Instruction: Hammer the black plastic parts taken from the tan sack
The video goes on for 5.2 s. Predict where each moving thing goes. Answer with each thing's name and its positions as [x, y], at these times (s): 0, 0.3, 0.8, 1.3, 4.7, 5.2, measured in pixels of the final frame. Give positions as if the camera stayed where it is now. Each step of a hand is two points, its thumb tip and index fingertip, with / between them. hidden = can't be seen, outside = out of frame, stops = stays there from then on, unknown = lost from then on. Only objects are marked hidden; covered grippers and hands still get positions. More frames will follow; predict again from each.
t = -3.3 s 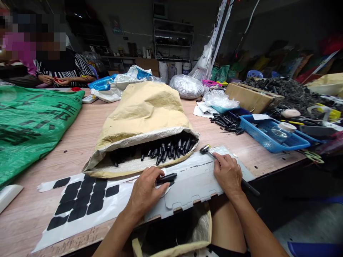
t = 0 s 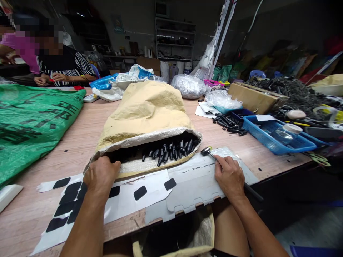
small mallet with yellow and black head: [215, 159] [216, 159] [215, 159] [200, 171] [222, 163] [222, 163]
black plastic part: hidden [141, 162] [170, 179] [169, 179] hidden hidden
black plastic part: hidden hidden hidden hidden [157, 156] [170, 179]
left hand: [118, 160]/[112, 164] [142, 165]/[140, 161] [171, 181]/[170, 178] [171, 181]/[172, 178] [159, 160]/[156, 163] [170, 183]/[169, 180]
right hand: [218, 163]/[215, 156] [218, 163]/[215, 156] [218, 162]/[215, 156] [205, 175]/[198, 164] unknown

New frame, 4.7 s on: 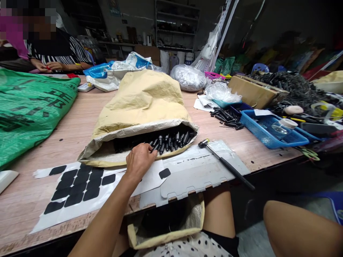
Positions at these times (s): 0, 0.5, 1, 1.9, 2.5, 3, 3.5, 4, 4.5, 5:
small mallet with yellow and black head: [217, 155] [217, 155] [217, 155] [191, 168] [174, 171] [205, 158] stops
black plastic part: [153, 146] [165, 169] [164, 170] [163, 171] [159, 172] [162, 171] [176, 209] [172, 217] hidden hidden
left hand: [154, 150]/[152, 153] [164, 172]/[163, 170] [165, 172]/[165, 169] [164, 173]/[166, 170] [164, 173]/[166, 172] [164, 175]/[164, 170] [171, 210]/[173, 210] [163, 221]/[167, 220] [167, 156]/[163, 156] [160, 140]/[157, 141]

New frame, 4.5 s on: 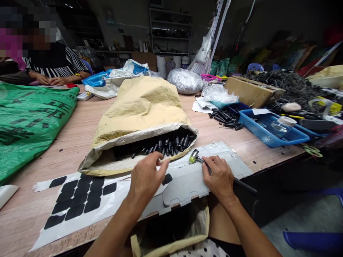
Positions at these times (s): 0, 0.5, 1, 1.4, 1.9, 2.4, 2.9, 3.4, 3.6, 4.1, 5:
black plastic part: hidden [159, 143] [166, 175] stops
left hand: [168, 161]/[164, 162] [160, 145]/[157, 147] [166, 177]/[167, 174] [168, 176]/[166, 172] [168, 179]/[167, 170] [168, 178]/[167, 174] stops
right hand: [206, 164]/[203, 158] [206, 164]/[203, 158] [205, 164]/[203, 158] [206, 164]/[203, 158] [206, 164]/[203, 157] [204, 163]/[202, 155] [190, 174]/[188, 161] [179, 192]/[177, 187] [190, 185]/[189, 180] [206, 169]/[203, 167] [208, 169]/[203, 160]

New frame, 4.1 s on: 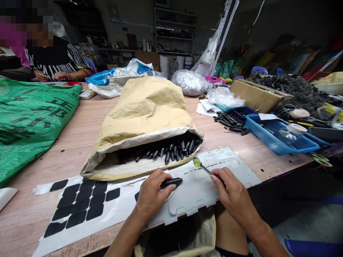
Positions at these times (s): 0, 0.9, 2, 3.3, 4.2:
small mallet with yellow and black head: [209, 172] [208, 170] [218, 162] stops
black plastic part: hidden hidden hidden [181, 183] [172, 183]
left hand: [172, 185]/[173, 181] [172, 186]/[172, 182] [184, 241]/[184, 218] [167, 198]/[181, 181] [174, 185]/[174, 181]
right hand: [213, 177]/[210, 175] [216, 177]/[210, 167] [222, 166]/[220, 160] stops

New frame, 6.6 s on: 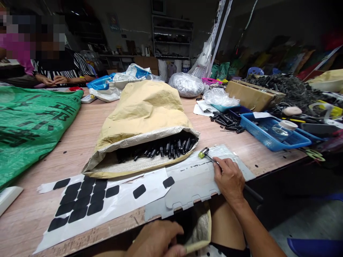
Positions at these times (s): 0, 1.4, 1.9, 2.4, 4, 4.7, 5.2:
small mallet with yellow and black head: [214, 161] [213, 161] [191, 175] [180, 182] [207, 161] stops
black plastic part: hidden hidden hidden hidden hidden [134, 159] [165, 179]
left hand: [182, 232]/[184, 225] [169, 178]/[167, 175] [169, 179]/[170, 176] [168, 181]/[170, 178] unknown
right hand: [216, 164]/[214, 158] [215, 163]/[214, 158] [197, 180]/[189, 169] [188, 188]/[178, 176] [209, 162]/[207, 158] stops

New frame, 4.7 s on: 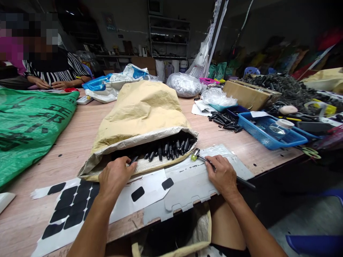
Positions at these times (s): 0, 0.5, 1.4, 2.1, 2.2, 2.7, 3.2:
small mallet with yellow and black head: [206, 161] [206, 161] [189, 179] [196, 167] [203, 164] [207, 164] [206, 164]
black plastic part: [132, 161] [164, 181] [166, 179] [166, 180] [165, 180] [167, 179] hidden
left hand: [136, 162]/[131, 165] [165, 183]/[164, 181] [169, 182]/[168, 179] [167, 183]/[167, 178] [167, 182]/[166, 179] [168, 180]/[169, 181] [167, 244]/[171, 237]
right hand: [208, 162]/[206, 158] [208, 162]/[206, 158] [193, 185]/[184, 172] [200, 171]/[195, 163] [206, 166]/[202, 160] [208, 165]/[204, 160] [208, 165]/[205, 159]

